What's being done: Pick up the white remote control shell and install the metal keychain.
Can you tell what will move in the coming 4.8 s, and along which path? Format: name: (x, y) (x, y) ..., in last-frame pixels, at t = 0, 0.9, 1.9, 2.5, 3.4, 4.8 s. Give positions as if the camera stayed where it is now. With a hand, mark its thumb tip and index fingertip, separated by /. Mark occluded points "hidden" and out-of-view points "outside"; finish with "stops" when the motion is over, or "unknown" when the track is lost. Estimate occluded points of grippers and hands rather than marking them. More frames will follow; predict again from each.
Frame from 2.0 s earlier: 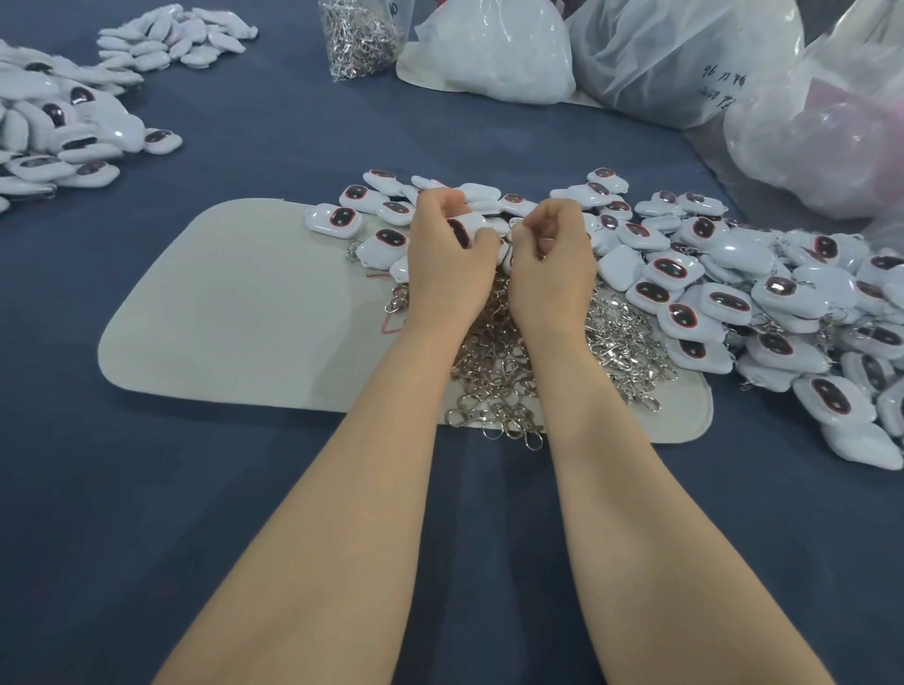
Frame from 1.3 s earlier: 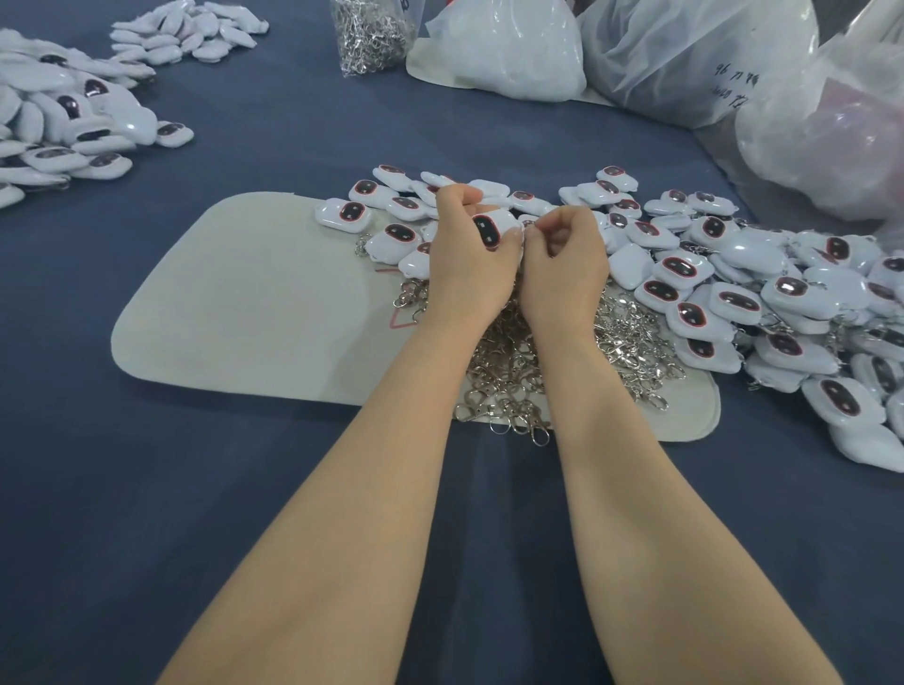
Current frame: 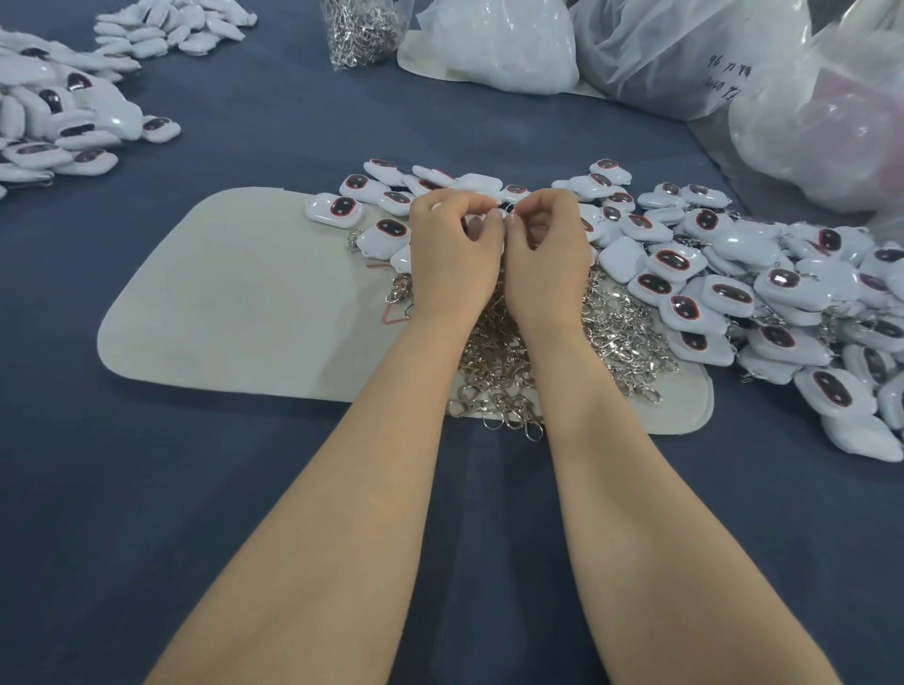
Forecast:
left hand: (488, 214)/(497, 205) (473, 212)/(486, 216) (476, 214)/(487, 216) (473, 214)/(484, 215) (497, 218)/(483, 176) (477, 208)/(458, 201)
right hand: (514, 217)/(518, 207) (499, 219)/(505, 214) (504, 219)/(505, 208) (506, 225)/(500, 218) (525, 225)/(529, 217) (516, 211)/(501, 204)

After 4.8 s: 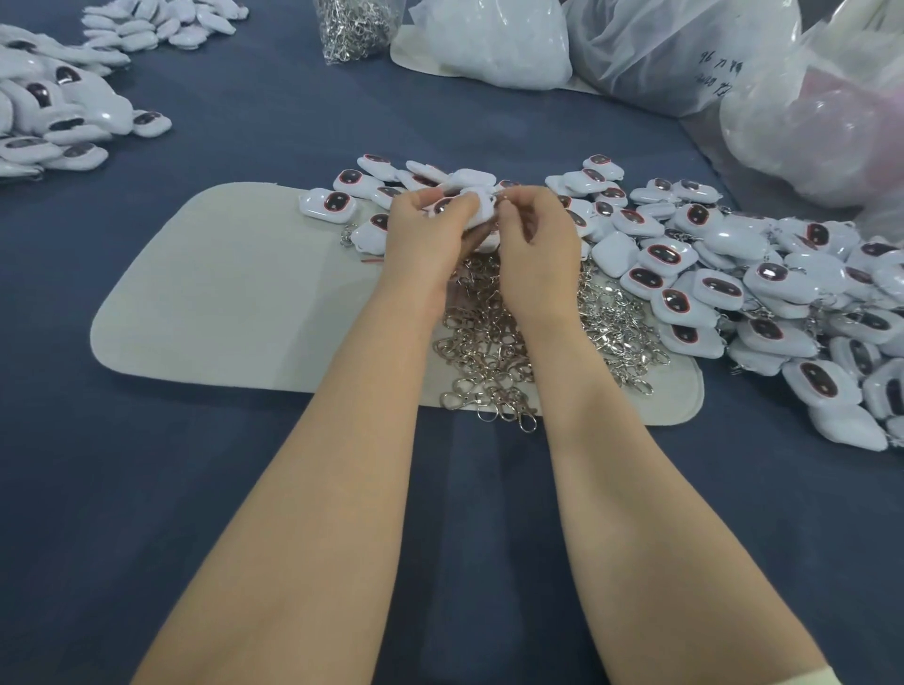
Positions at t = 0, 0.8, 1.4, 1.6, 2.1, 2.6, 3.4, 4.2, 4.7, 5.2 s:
white remote shell with dark button panel: (463, 209) (463, 191) (471, 202) (470, 204) (458, 178) (474, 177) (460, 191) (601, 158) (652, 206) (652, 206)
white remote shell with dark button panel: hidden hidden hidden hidden hidden hidden hidden (519, 248) (514, 242) (515, 199)
left hand: (471, 203)/(452, 196) (465, 180)/(460, 164) (451, 199)/(463, 198) (454, 203)/(465, 198) (449, 171)/(454, 145) (467, 169)/(474, 145) (441, 183)/(446, 175) (432, 154)/(446, 150) (417, 189)/(432, 183) (471, 161)/(475, 206)
right hand: (510, 205)/(495, 198) (505, 216)/(492, 211) (508, 206)/(508, 197) (511, 199)/(509, 193) (506, 209)/(494, 211) (508, 212)/(496, 215) (507, 202)/(498, 205) (568, 180)/(570, 182) (505, 249)/(506, 220) (544, 176)/(528, 172)

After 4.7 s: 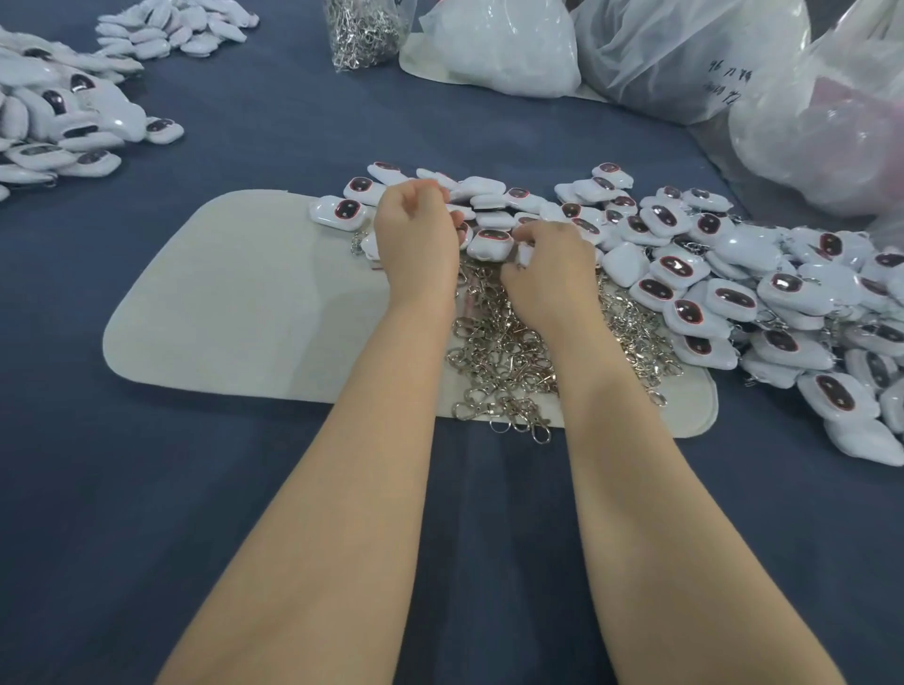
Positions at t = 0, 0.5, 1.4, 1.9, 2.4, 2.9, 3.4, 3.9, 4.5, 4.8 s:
white remote shell with dark button panel: (525, 251) (528, 210) (448, 214) (485, 232) (482, 233) (475, 237) (476, 238) stops
metal keychain clasp: hidden hidden (497, 276) (535, 217) (518, 215) (506, 229) (506, 222) (503, 217) (509, 213) (514, 205)
left hand: (429, 199)/(445, 193) (484, 172)/(488, 216) (430, 208)/(435, 202) (499, 222)/(491, 204) (504, 221)/(510, 208) (485, 224)/(490, 226) (489, 225)/(494, 226) (499, 222)/(500, 219) (497, 222)/(514, 201) (503, 210)/(517, 208)
right hand: (515, 259)/(517, 230) (557, 187)/(540, 183) (498, 258)/(511, 248) (544, 227)/(545, 203) (534, 212)/(528, 204) (522, 225)/(495, 206) (518, 224)/(511, 206) (512, 228)/(505, 208) (512, 226)/(514, 212) (513, 222)/(513, 206)

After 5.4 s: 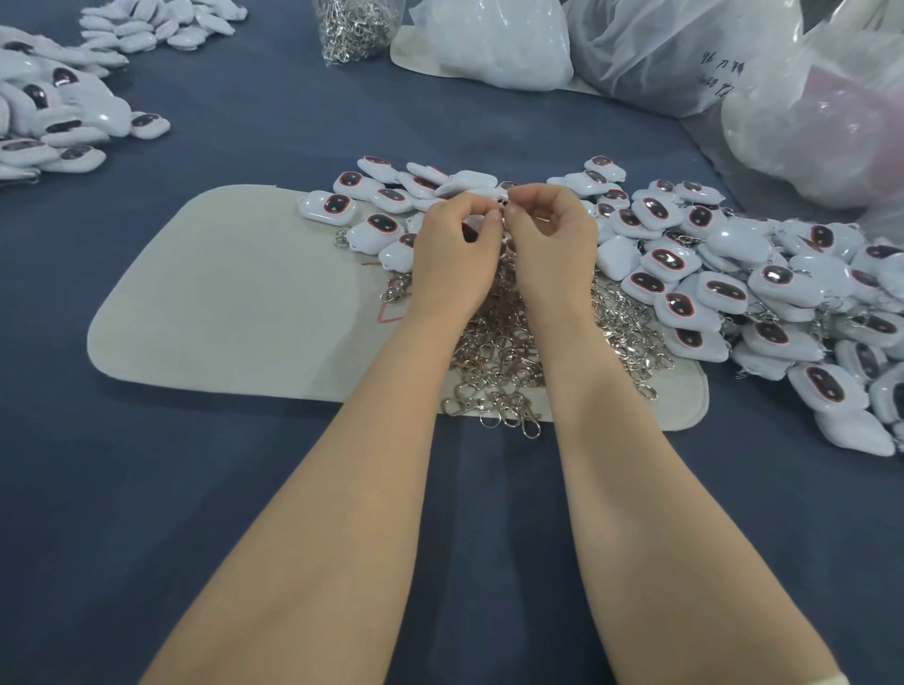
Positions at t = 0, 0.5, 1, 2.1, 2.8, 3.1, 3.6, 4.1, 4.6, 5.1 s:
white remote shell with dark button panel: (473, 227) (471, 221) (467, 218) (467, 220) (461, 219) (463, 220) (462, 219) (462, 218) (468, 214) (492, 221)
metal keychain clasp: (503, 205) (506, 201) (501, 199) (492, 210) (488, 202) (492, 202) (492, 203) (490, 205) (500, 212) (519, 215)
left hand: (494, 213)/(506, 212) (492, 204)/(499, 202) (482, 197)/(493, 202) (470, 210)/(485, 205) (472, 204)/(481, 206) (480, 207)/(488, 206) (474, 207)/(483, 207) (468, 210)/(477, 209) (479, 208)/(472, 168) (496, 222)/(475, 160)
right hand: (513, 214)/(511, 197) (519, 193)/(517, 178) (515, 193)/(508, 179) (505, 210)/(497, 195) (501, 208)/(489, 196) (505, 206)/(502, 193) (497, 209)/(504, 199) (496, 216)/(498, 207) (511, 217)/(514, 208) (527, 225)/(527, 215)

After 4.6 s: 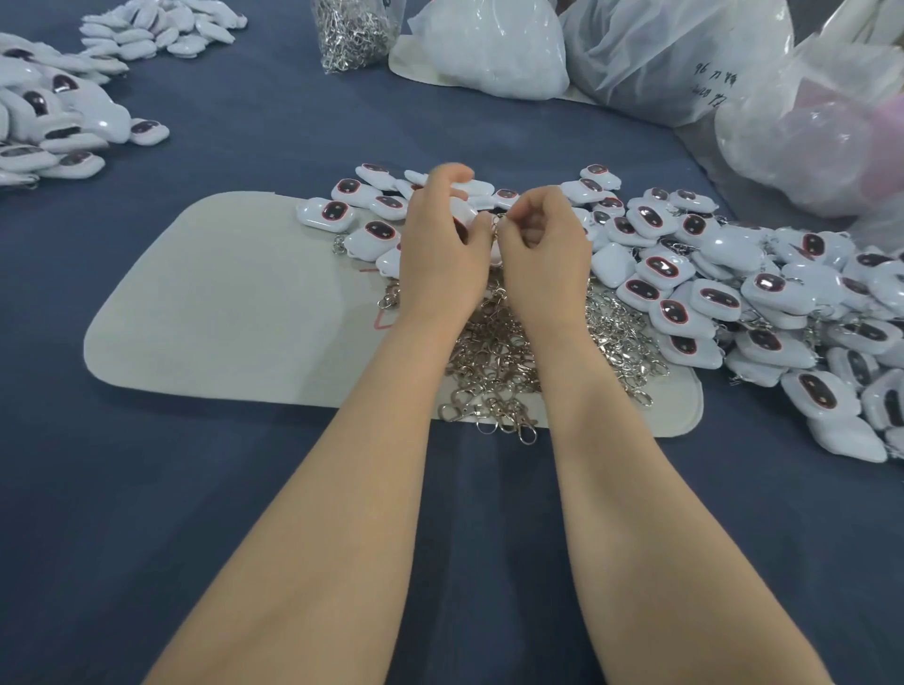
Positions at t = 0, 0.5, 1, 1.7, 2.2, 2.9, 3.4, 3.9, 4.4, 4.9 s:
white remote shell with dark button panel: (465, 222) (489, 229) (486, 232) (482, 229) (478, 230) (470, 218) (473, 218) (465, 201) (463, 216) (463, 216)
metal keychain clasp: (497, 220) (516, 223) (516, 224) (514, 220) (507, 219) (506, 206) (504, 199) (494, 216) (492, 203) (490, 198)
left hand: (476, 216)/(469, 177) (493, 230)/(472, 168) (513, 237)/(473, 197) (493, 227)/(489, 201) (489, 227)/(482, 200) (480, 219)/(478, 191) (470, 218)/(478, 209) (471, 202)/(480, 166) (451, 213)/(457, 209) (453, 214)/(463, 215)
right hand: (508, 225)/(510, 216) (523, 233)/(524, 224) (527, 232)/(526, 223) (523, 230)/(518, 220) (519, 233)/(512, 224) (513, 224)/(510, 204) (513, 208)/(513, 200) (508, 224)/(495, 225) (496, 214)/(492, 207) (503, 201)/(497, 197)

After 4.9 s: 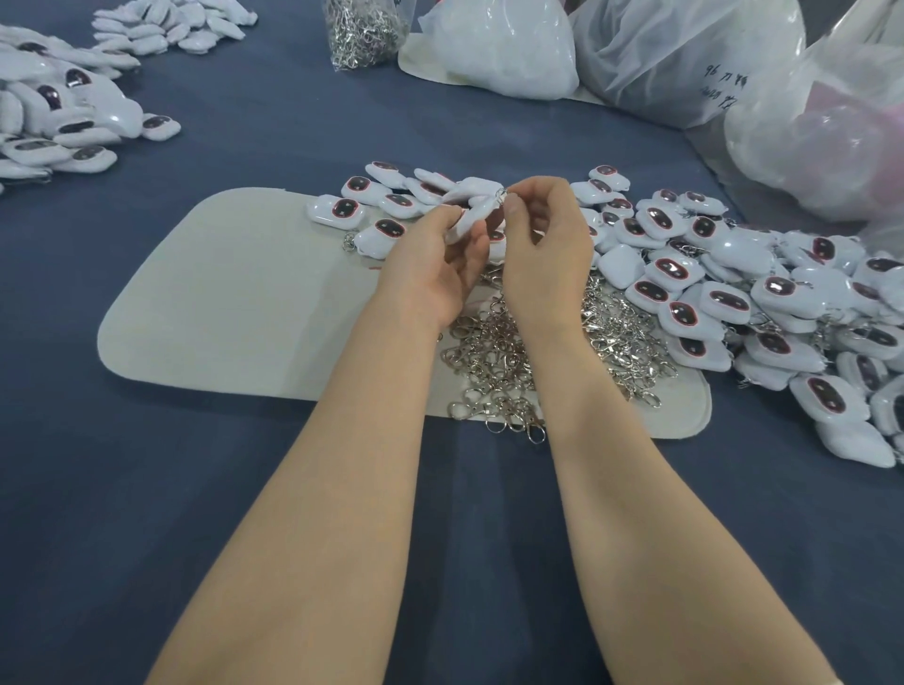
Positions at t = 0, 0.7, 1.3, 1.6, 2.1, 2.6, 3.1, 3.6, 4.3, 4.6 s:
white remote shell with dark button panel: (475, 215) (497, 206) (467, 214) (469, 215) (471, 191) (502, 191) (464, 184) (703, 205) (724, 260) (724, 260)
metal keychain clasp: (501, 198) (511, 224) (493, 211) (497, 202) (502, 211) (494, 211) (486, 210) (671, 168) hidden hidden
white remote shell with dark button panel: hidden hidden hidden hidden hidden hidden hidden (572, 252) (530, 243) (539, 216)
left hand: (464, 213)/(475, 214) (501, 203)/(521, 175) (450, 208)/(462, 201) (456, 214)/(464, 210) (465, 183)/(475, 155) (501, 190)/(522, 154) (468, 175)/(466, 175) (455, 176)/(452, 163) (469, 198)/(480, 188) (481, 193)/(492, 205)
right hand: (515, 201)/(509, 196) (524, 224)/(514, 226) (497, 223)/(492, 209) (507, 204)/(500, 203) (513, 215)/(506, 221) (518, 220)/(504, 230) (490, 208)/(483, 203) (626, 187)/(634, 184) (517, 243)/(530, 220) (537, 200)/(533, 187)

